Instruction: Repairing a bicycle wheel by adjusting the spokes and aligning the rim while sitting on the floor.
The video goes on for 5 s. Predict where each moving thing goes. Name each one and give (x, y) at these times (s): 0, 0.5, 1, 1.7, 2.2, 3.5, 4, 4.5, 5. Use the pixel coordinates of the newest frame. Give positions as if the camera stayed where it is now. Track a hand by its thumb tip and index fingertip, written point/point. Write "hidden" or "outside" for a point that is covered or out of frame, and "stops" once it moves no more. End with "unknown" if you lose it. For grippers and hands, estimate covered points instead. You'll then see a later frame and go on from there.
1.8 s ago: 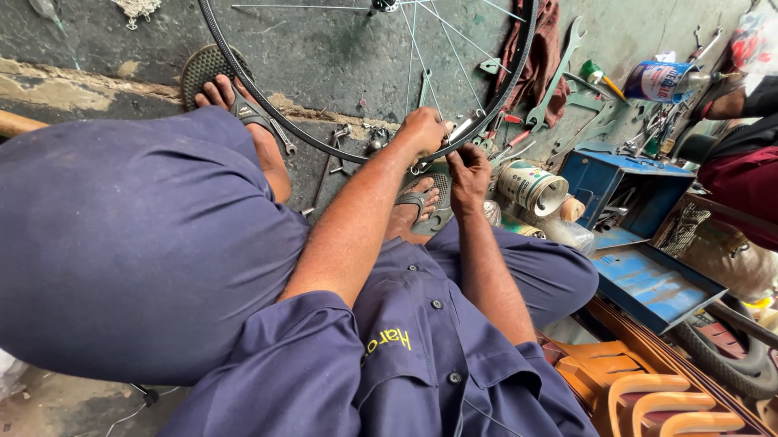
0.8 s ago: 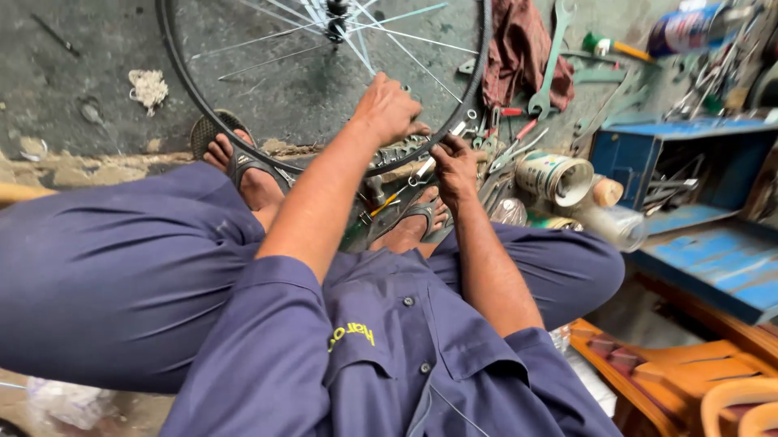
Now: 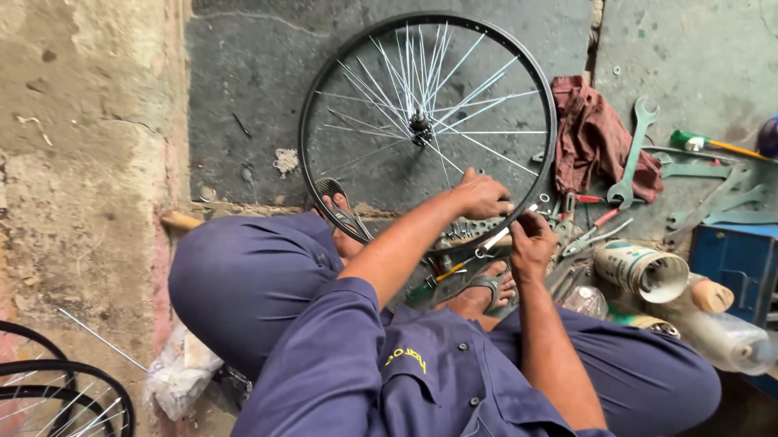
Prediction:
black-rimmed bicycle wheel with silver spokes: (421, 129) (421, 130) (426, 123) (430, 140) (420, 137) (415, 140) stops
left hand: (510, 212)/(504, 205) (508, 210)/(504, 209) (513, 207)/(507, 204) (462, 86)/(454, 85) (324, 68)/(321, 56) (328, 75)/(320, 69) (320, 76)/(312, 66) (326, 76)/(317, 65) (329, 65)/(324, 44)
right hand: (512, 221)/(518, 212) (512, 219)/(517, 216) (515, 217)/(519, 211) (521, 213)/(517, 220) (518, 216)/(520, 224) (513, 218)/(516, 227) (514, 217)/(519, 227) (506, 216)/(509, 226) (495, 227)/(501, 233)

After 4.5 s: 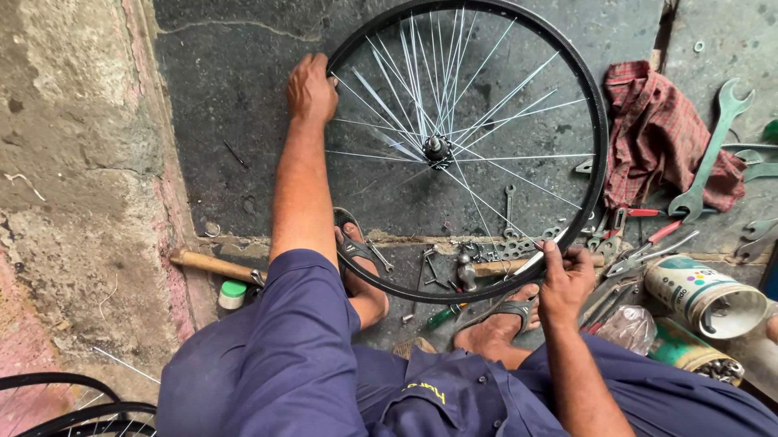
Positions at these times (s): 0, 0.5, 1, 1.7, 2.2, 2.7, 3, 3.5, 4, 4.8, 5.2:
black-rimmed bicycle wheel with silver spokes: (438, 151) (436, 155) (436, 156) (442, 158) (447, 136) (444, 110) (440, 111) (438, 101) (438, 99) (458, 94) (473, 90)
left hand: (334, 78)/(323, 67) (337, 63)/(329, 39) (354, 38)/(348, 24) (410, 17)/(411, 2) (551, 104)/(560, 94) (524, 191)/(521, 174) (512, 177)/(505, 163) (510, 166)/(495, 170) (508, 167)/(497, 163) (521, 168)/(513, 156) (543, 161)/(526, 154)
right hand: (550, 243)/(554, 253) (536, 250)/(543, 255) (539, 250)/(545, 254) (543, 251)/(547, 255) (559, 248)/(555, 240) (504, 208)/(522, 199) (506, 209)/(523, 199) (504, 206)/(519, 195) (504, 206)/(517, 197) (516, 205)/(529, 198) (532, 195)/(546, 189)

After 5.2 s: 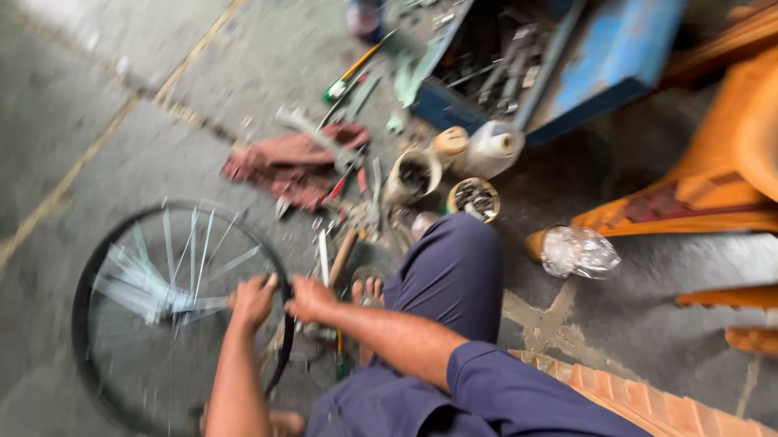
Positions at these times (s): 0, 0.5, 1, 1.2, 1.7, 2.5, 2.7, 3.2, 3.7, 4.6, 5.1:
black-rimmed bicycle wheel with silver spokes: (174, 313) (198, 319) (197, 331) (197, 334) (202, 337) (212, 336) (209, 341) (210, 346) (206, 349) (200, 346) (182, 352)
left hand: (276, 279)/(272, 282) (279, 289)/(286, 287) (298, 316)/(306, 317) (296, 307)/(299, 304) (298, 305)/(300, 306) (304, 296)/(307, 296) (303, 298)/(307, 298) (299, 304)/(302, 304) (300, 306)/(304, 307) (295, 308)/(300, 307) (268, 315)/(268, 314)
right hand: (288, 305)/(296, 289) (304, 322)/(308, 302) (324, 293)/(330, 289) (344, 318)/(333, 313) (337, 305)/(328, 297) (312, 308)/(314, 303) (309, 322)/(304, 316) (307, 319)/(310, 301) (300, 323)/(303, 309) (302, 316)/(305, 300) (307, 314)/(307, 306)

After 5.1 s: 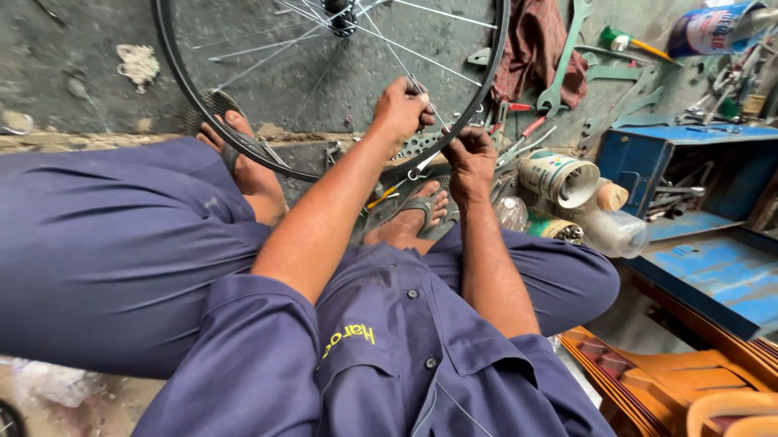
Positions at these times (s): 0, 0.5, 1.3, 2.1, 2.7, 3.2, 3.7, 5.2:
black-rimmed bicycle wheel with silver spokes: (339, 18) (350, 26) (346, 38) (345, 25) (343, 25) (342, 24) (340, 23) (346, 32)
left hand: (428, 96)/(427, 94) (450, 134)/(437, 123) (461, 141)/(455, 134) outside outside outside outside outside
right hand: (453, 137)/(462, 133) (455, 145)/(463, 141) (464, 148)/(467, 142) (465, 143)/(470, 135) (462, 142)/(470, 135) (464, 140)/(470, 134) (462, 140)/(467, 135) (467, 147)/(469, 139)

